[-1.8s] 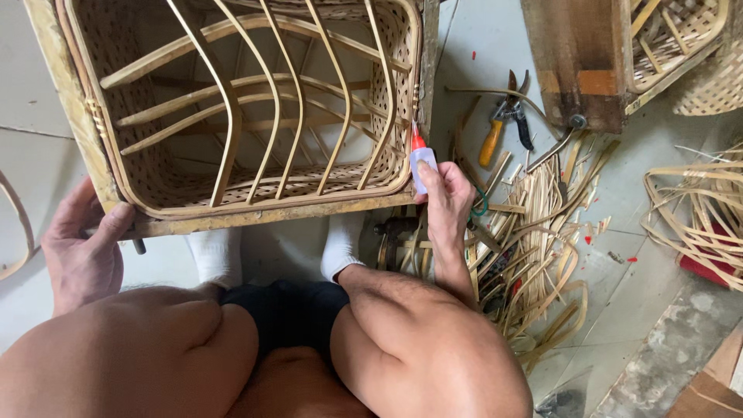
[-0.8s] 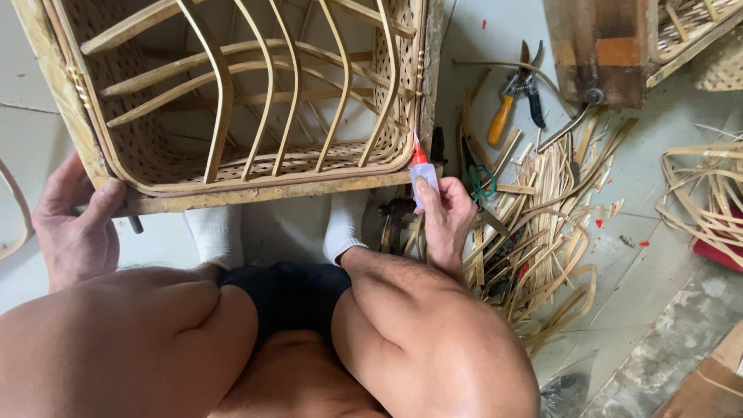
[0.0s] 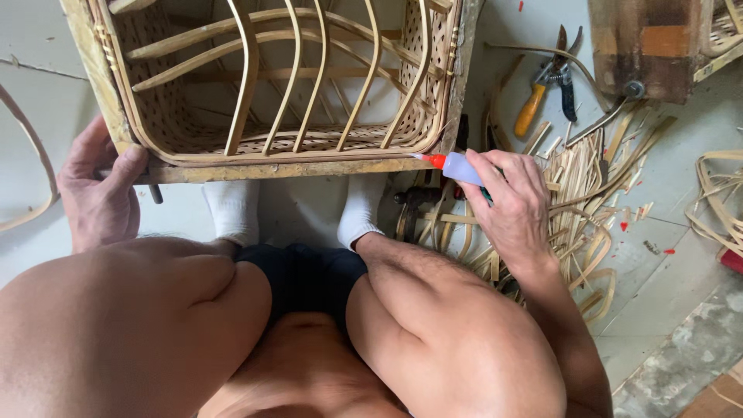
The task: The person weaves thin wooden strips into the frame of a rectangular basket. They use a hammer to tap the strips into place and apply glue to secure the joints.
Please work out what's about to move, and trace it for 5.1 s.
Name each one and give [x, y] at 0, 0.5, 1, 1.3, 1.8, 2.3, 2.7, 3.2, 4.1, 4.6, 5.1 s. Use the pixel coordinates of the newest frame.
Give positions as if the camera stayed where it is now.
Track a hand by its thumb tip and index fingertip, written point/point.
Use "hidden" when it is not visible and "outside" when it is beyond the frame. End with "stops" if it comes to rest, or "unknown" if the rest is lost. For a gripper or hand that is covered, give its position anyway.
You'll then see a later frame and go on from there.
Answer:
woven basket in wooden mold frame: [281, 58] [284, 49] [285, 46] [290, 49] [295, 42] [280, 41] [276, 40] [273, 40] [258, 34] [236, 17] [225, 18]
glue bottle with red nozzle: [457, 167] [449, 172] [427, 174] [397, 171] [364, 174] [324, 175] [313, 178] [260, 174] [201, 173] [128, 81] [17, 77]
left hand: [138, 152]/[115, 111] [136, 148]/[111, 107] [140, 151]/[114, 109] [142, 152]/[113, 112] [159, 155]/[66, 116] [147, 167]/[43, 129] [159, 172]/[43, 130] [162, 179]/[45, 132] [163, 183]/[55, 136] stops
right hand: [463, 180]/[471, 150] [453, 187]/[461, 158] [430, 189]/[438, 160] [408, 182]/[406, 158] [373, 188]/[374, 160] [335, 189]/[328, 158] [321, 188]/[316, 160] [275, 185]/[265, 159] [215, 186]/[204, 156] [145, 73]/[117, 50] [28, 57]/outside

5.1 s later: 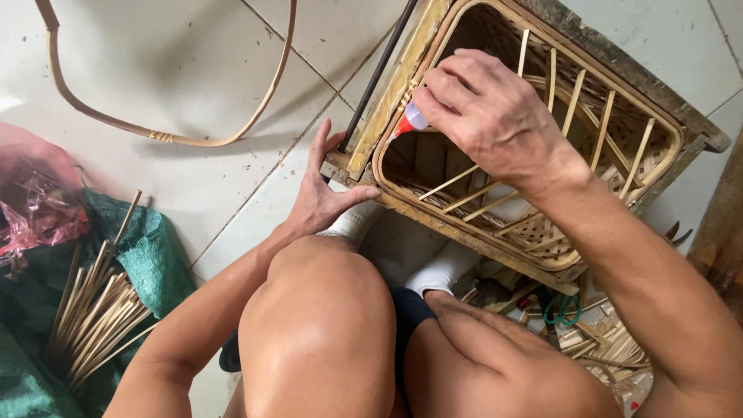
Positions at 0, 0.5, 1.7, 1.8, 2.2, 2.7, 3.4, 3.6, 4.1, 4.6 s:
woven basket in wooden mold frame: [522, 134] [514, 132] [514, 127] [516, 123] [514, 124] [514, 129] [511, 134] [513, 133] [510, 131] [505, 135]
glue bottle with red nozzle: [416, 116] [459, 55] outside outside [562, 41] [576, 61] [628, 107] [641, 119] [671, 144] [727, 179]
left hand: [376, 198]/[322, 118] [375, 196]/[322, 117] [375, 194]/[325, 116] [377, 194]/[326, 116] [377, 193]/[328, 116] [378, 193]/[330, 116] [378, 193]/[334, 116] stops
right hand: [435, 111]/[421, 87] [485, 36]/[476, 29] unknown

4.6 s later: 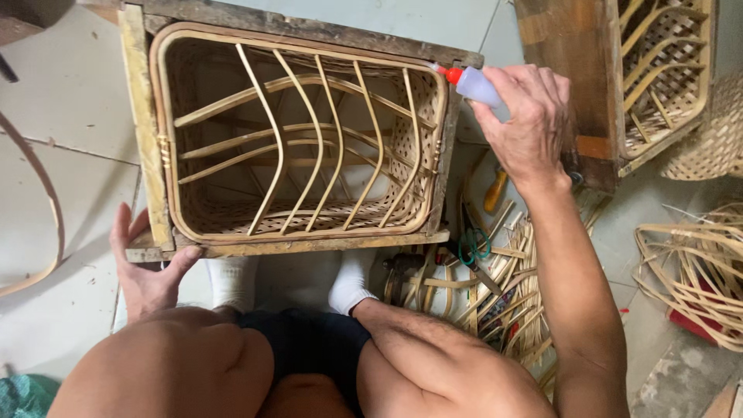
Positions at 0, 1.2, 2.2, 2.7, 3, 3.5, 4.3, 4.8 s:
glue bottle with red nozzle: [476, 86] [459, 147] [453, 202] [445, 215] [439, 244] [466, 254] [472, 231] [470, 226]
right hand: [476, 104]/[486, 78] [471, 148]/[457, 157] [460, 204]/[449, 208] [450, 219]/[442, 227] [444, 246]/[438, 255] [456, 266]/[476, 244] [482, 235]/[482, 219] [472, 236]/[479, 217]

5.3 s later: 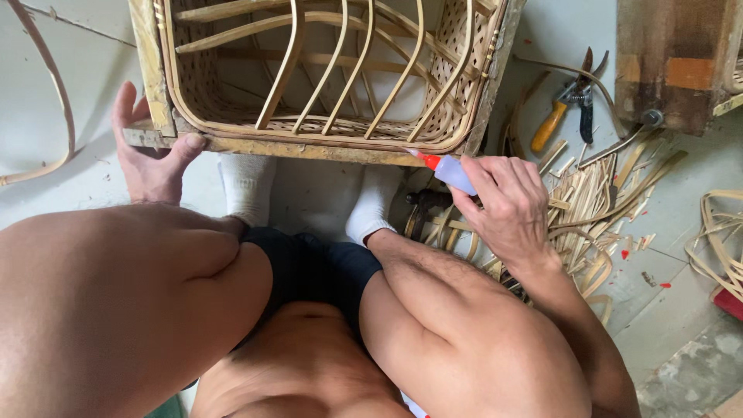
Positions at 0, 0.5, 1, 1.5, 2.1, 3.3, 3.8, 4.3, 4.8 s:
woven basket in wooden mold frame: [331, 41] [328, 37] [328, 35] [321, 31] [315, 34] [299, 26] [303, 30] [326, 8] [341, 9]
glue bottle with red nozzle: [452, 172] [421, 171] [396, 169] [355, 170] [336, 172] [276, 165] [243, 162] [511, 162] [419, 164]
left hand: [198, 141]/[130, 93] [191, 142]/[121, 94] [188, 143]/[117, 92] [186, 148]/[107, 94] [185, 152]/[106, 97] [182, 156]/[106, 102] [186, 159]/[110, 105] [162, 95]/[70, 37] [191, 95]/[44, 40]
right hand: [459, 187]/[466, 159] [429, 181]/[434, 156] [410, 181]/[410, 155] [368, 182]/[370, 156] [344, 184]/[346, 161] [286, 170]/[290, 156] [258, 168]/[263, 152] [490, 173]/[513, 149] [417, 176]/[430, 152]

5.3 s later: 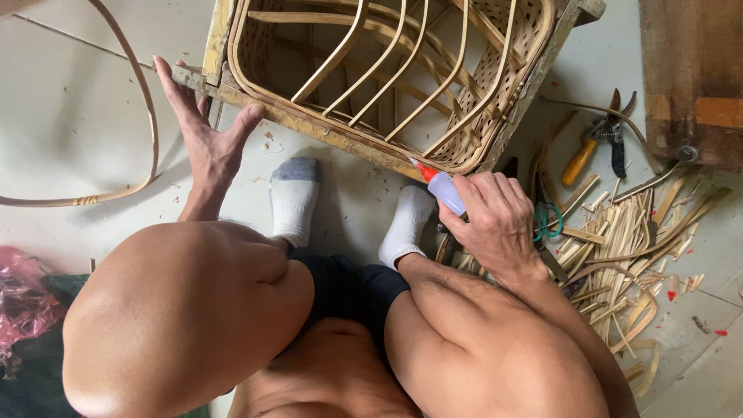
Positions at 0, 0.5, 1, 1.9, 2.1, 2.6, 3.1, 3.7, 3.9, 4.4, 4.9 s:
woven basket in wooden mold frame: [389, 52] [374, 47] [357, 44] [344, 29] [326, 26] [292, 20] [291, 23] [307, 28] [312, 28] [328, 40] [338, 56]
glue bottle with red nozzle: [445, 190] [383, 175] [316, 158] [336, 107] [272, 28] outside outside outside outside outside outside
left hand: [260, 118]/[156, 71] [252, 117]/[146, 82] [244, 120]/[137, 83] [208, 115]/[128, 83] [196, 104]/[119, 68] [194, 104]/[106, 65] [195, 104]/[104, 64] [195, 107]/[108, 66] [195, 108]/[108, 65] [207, 122]/[97, 80] [190, 127]/[129, 86]
right hand: [449, 199]/[457, 181] [396, 187]/[406, 164] [349, 169]/[354, 150] [366, 132]/[370, 90] [322, 47]/outside outside outside outside outside outside [423, 15]/outside

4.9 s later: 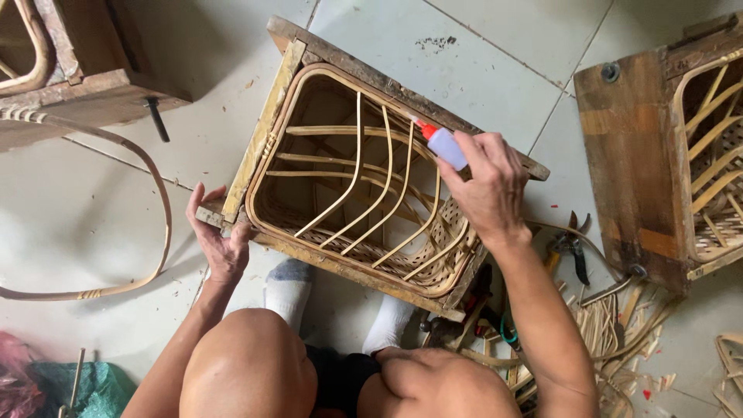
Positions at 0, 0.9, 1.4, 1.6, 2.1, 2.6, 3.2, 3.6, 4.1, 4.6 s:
woven basket in wooden mold frame: [369, 176] [368, 176] [376, 173] [375, 177] [364, 164] [387, 164] [391, 146] [378, 121] [375, 98] [379, 117]
glue bottle with red nozzle: [445, 145] [433, 131] [522, 184] [522, 185] [543, 239] [509, 225] [495, 223] stops
left hand: [246, 224]/[197, 186] [250, 227]/[202, 186] [252, 220]/[205, 182] [250, 224]/[203, 185] [244, 220]/[205, 180] [231, 216]/[221, 200] [251, 159]/[255, 137] [295, 148]/[274, 111] [264, 101]/[268, 77] [275, 219]/[271, 185]
right hand: [441, 162]/[457, 137] [440, 146]/[450, 124] [516, 202]/[538, 179] [520, 196]/[539, 176] [534, 236]/[537, 233] [500, 219]/[508, 216] [477, 248]/[469, 238] [533, 188]/[532, 172] [469, 215]/[462, 224] [465, 238]/[454, 230]

